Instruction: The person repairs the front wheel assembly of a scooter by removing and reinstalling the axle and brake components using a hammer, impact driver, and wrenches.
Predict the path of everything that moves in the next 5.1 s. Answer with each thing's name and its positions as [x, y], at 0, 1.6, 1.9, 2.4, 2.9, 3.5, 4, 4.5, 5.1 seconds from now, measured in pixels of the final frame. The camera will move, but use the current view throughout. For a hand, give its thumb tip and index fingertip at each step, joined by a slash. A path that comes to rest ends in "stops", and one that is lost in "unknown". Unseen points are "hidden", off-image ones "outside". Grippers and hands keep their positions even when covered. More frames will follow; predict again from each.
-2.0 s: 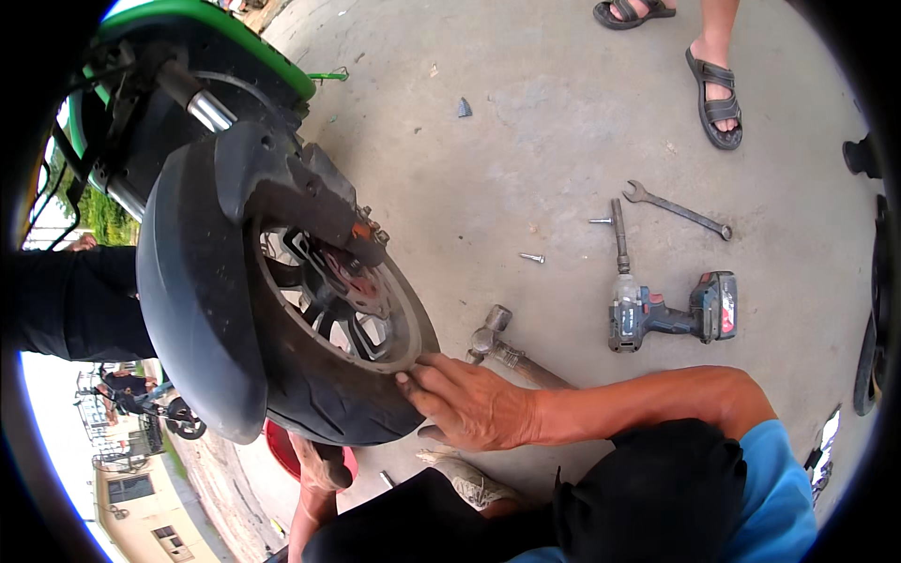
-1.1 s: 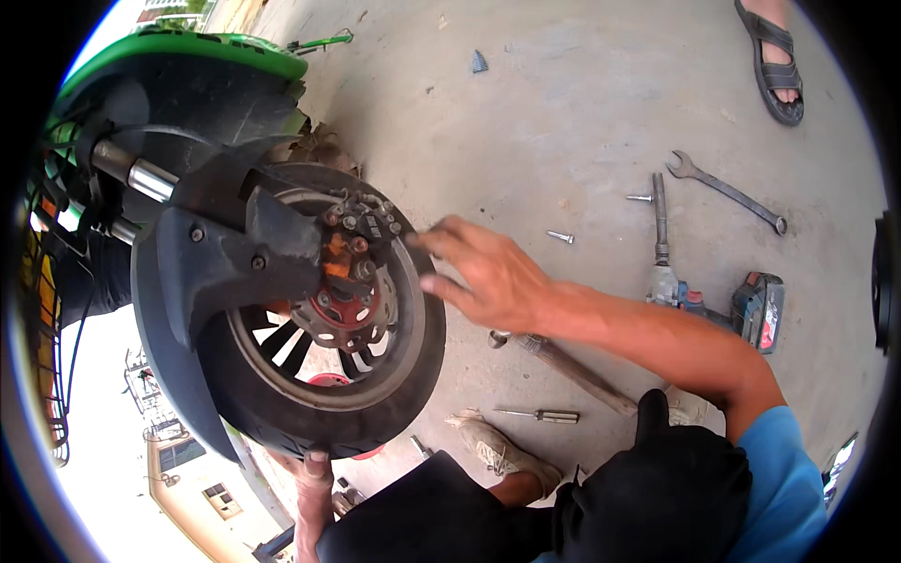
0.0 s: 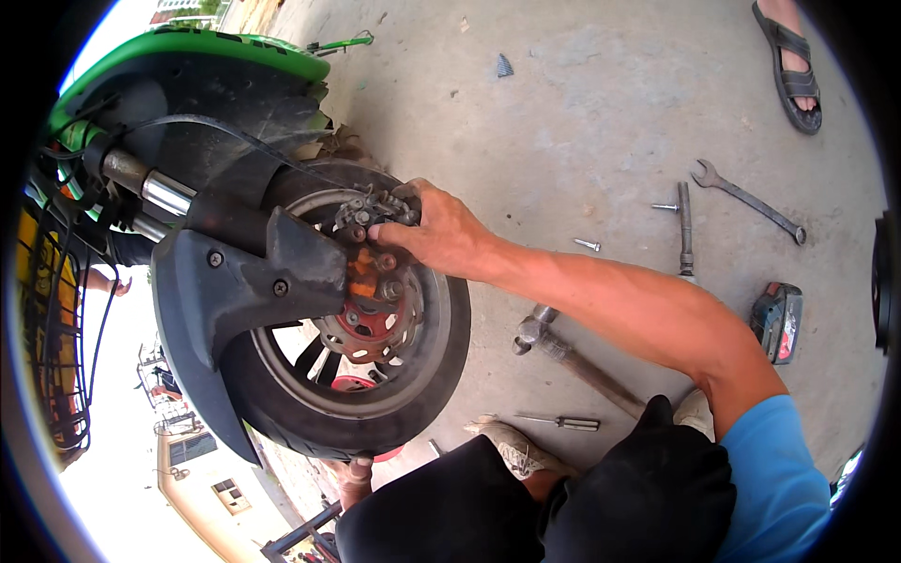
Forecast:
scooter front wheel: [348, 312] [367, 324] [346, 314] stops
brake caliper: [380, 211] [374, 219] [373, 232] [373, 248] [375, 253] [388, 251] [388, 246] [377, 251] [379, 245]
left hand: [367, 453]/[310, 407] [287, 452]/[285, 428] [425, 397]/[454, 362] [401, 268]/[409, 228] [396, 273]/[401, 241] [393, 277]/[402, 252] [411, 273]/[415, 244] [412, 268]/[415, 237] [404, 267]/[411, 244]
right hand: [379, 227]/[404, 201] [350, 216]/[376, 231] [344, 227]/[379, 230] [341, 226]/[381, 236] [342, 230]/[386, 248] [346, 229]/[364, 246] [354, 227]/[407, 227] [354, 231]/[385, 215] [356, 233]/[380, 230]

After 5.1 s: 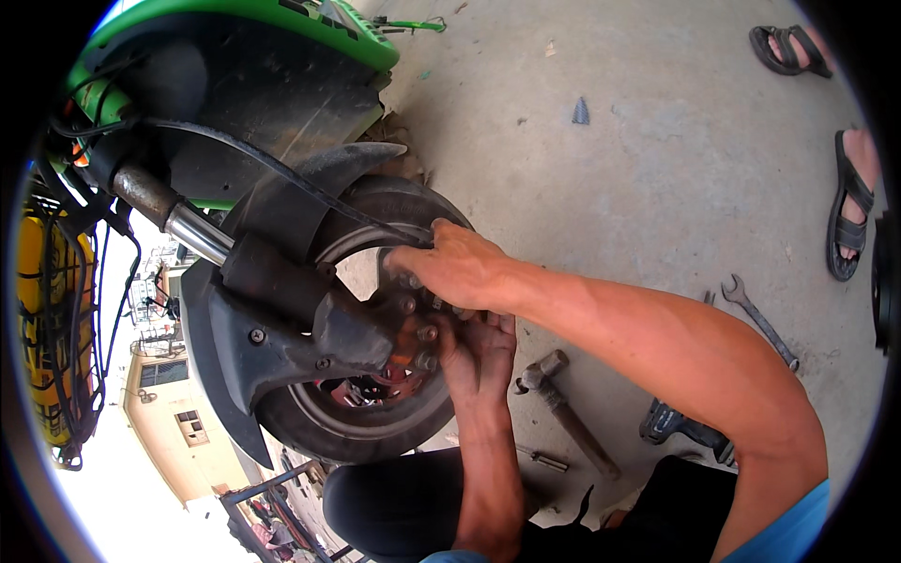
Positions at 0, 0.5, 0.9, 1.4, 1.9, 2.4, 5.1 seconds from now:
brake caliper: [420, 289] [401, 275] [407, 267] [433, 263] [442, 259] [436, 264] hidden
silver bolt: [604, 309] [604, 309] [604, 309] [604, 309] [607, 297] [448, 284] hidden
left hand: [438, 313]/[448, 285] [433, 307]/[449, 270] [436, 309]/[452, 272] [434, 302]/[451, 252] stops
right hand: [397, 269]/[418, 260] [406, 287]/[394, 278] [394, 274]/[420, 252] [548, 204]/[580, 197] [619, 313]/[621, 295] [483, 292]/[481, 268] [437, 323]/[461, 312]

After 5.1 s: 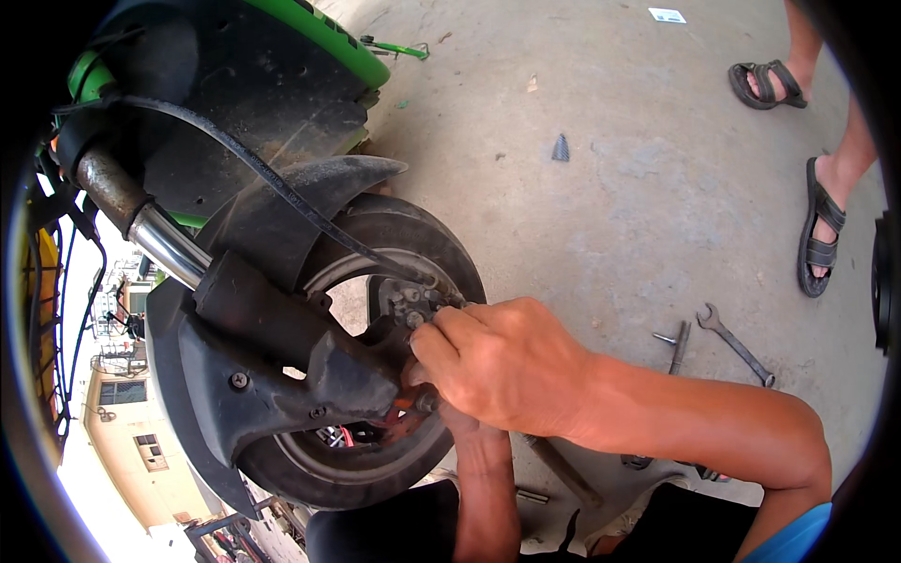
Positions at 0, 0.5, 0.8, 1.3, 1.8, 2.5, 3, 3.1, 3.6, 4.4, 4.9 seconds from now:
brake caliper: hidden hidden hidden [426, 291] [419, 270] [420, 276] [387, 287] [396, 283] [399, 278] [420, 287] [427, 284]
silver bolt: hidden hidden hidden hidden [425, 306] [399, 329] [383, 344] stops
silver bolt: [664, 339] [664, 339] [664, 339] [664, 339] [664, 339] [664, 339] [664, 339] [664, 339] [664, 339] [664, 339] [611, 336]
right hand: [436, 364]/[462, 353] [438, 359]/[461, 346] [435, 360]/[467, 348] [441, 351]/[463, 340] [431, 312]/[462, 332] [432, 331]/[469, 308] [401, 335]/[429, 328] [408, 331]/[432, 323] [406, 314]/[440, 318] [494, 274]/[522, 265] [676, 325]/[672, 314]

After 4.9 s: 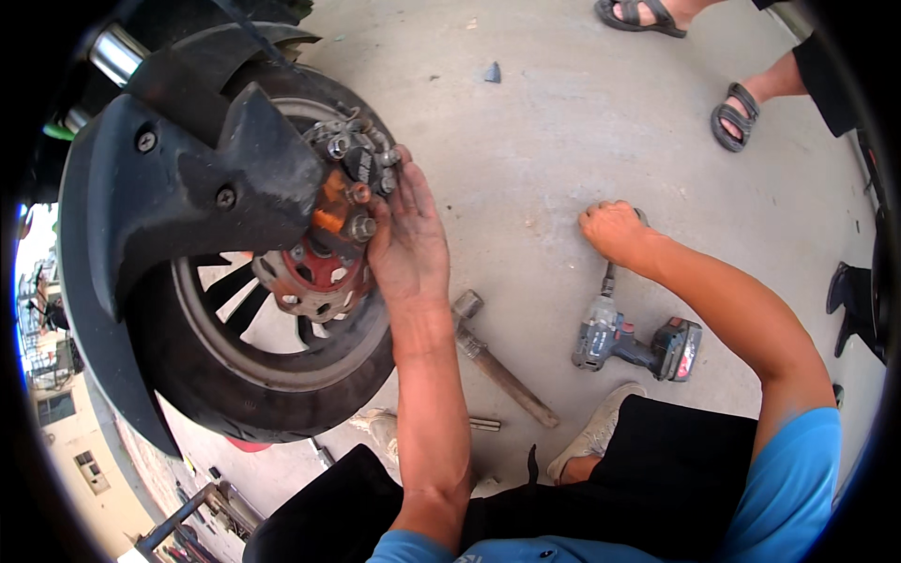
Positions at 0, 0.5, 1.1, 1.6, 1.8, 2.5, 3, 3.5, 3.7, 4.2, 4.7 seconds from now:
brake caliper: [358, 158] [344, 162] [350, 149] hidden hidden hidden hidden [404, 185] [396, 181] [375, 167] [362, 154]
silver bolt: [543, 205] [442, 155] [375, 182] [383, 189] [397, 183] hidden hidden hidden hidden [370, 194] hidden
left hand: [373, 202]/[365, 164] [362, 198]/[361, 166] [373, 193]/[377, 162] [383, 193]/[399, 163] [395, 188]/[384, 154] [408, 168]/[389, 149] [391, 177]/[393, 153] [406, 184]/[398, 162] [414, 183]/[410, 158] [395, 201]/[406, 162] [385, 202]/[397, 175]
right hand: [599, 236]/[594, 226] [453, 162]/[454, 157] [394, 193]/[393, 165] [385, 178]/[407, 177] [402, 172]/[416, 170] [406, 155]/[418, 159] [403, 178]/[431, 170] [395, 195]/[411, 175] [393, 187]/[423, 190] [380, 186]/[411, 212] [368, 199]/[405, 207]

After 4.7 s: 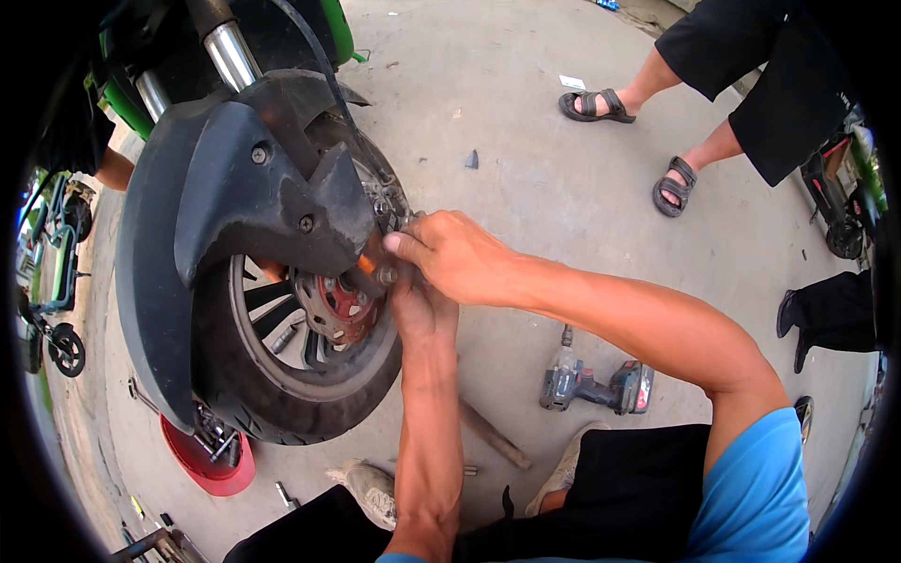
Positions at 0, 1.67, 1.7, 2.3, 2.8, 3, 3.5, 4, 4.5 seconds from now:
scooter front wheel: [310, 298] [284, 308] [285, 307] [278, 294] [288, 302] [289, 298] [291, 302] [300, 303] [305, 302]
cordless impact driver: [583, 386] [583, 386] [583, 386] [572, 386] [597, 356] [608, 332] [592, 286] [597, 241] [600, 256]
left hand: [395, 253]/[406, 232] [326, 448]/[284, 419] [318, 438]/[278, 413] [370, 395]/[327, 385] [313, 425]/[267, 403] [264, 426]/[213, 411] [245, 421]/[203, 405] [263, 413]/[201, 399] [268, 410]/[200, 398]
right hand: [390, 246]/[416, 258] [517, 266]/[521, 246] [530, 280]/[532, 259] [584, 411]/[580, 371] [586, 381]/[591, 342] [586, 364]/[589, 344] [569, 335]/[560, 308] [567, 281]/[564, 253] [564, 300]/[564, 268]

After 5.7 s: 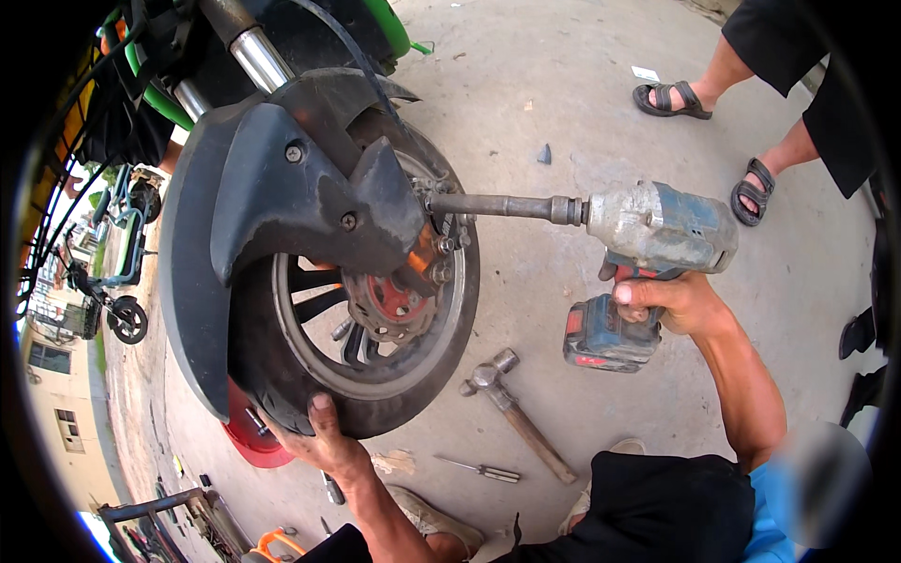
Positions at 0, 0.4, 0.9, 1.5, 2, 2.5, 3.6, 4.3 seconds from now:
scooter front wheel: [366, 289] [365, 285] [362, 285] [354, 308] [362, 307] [386, 334] [487, 271] [464, 284]
cordless impact driver: [655, 242] [667, 187] [661, 197] [695, 257] [621, 346] [587, 400] [518, 432] [518, 432]
left hand: [317, 395]/[263, 375] [313, 391]/[260, 371] [311, 390]/[254, 371] [324, 381]/[252, 362] [340, 420]/[257, 387] [317, 411]/[365, 372] [449, 303]/[499, 299] [450, 300]/[490, 292]
right hand: [618, 296]/[610, 269] [624, 238]/[627, 208] [623, 244]/[621, 234] [666, 290]/[663, 263] [614, 379]/[615, 351] [593, 427]/[590, 382] [480, 445]/[492, 414] [443, 445]/[487, 393]

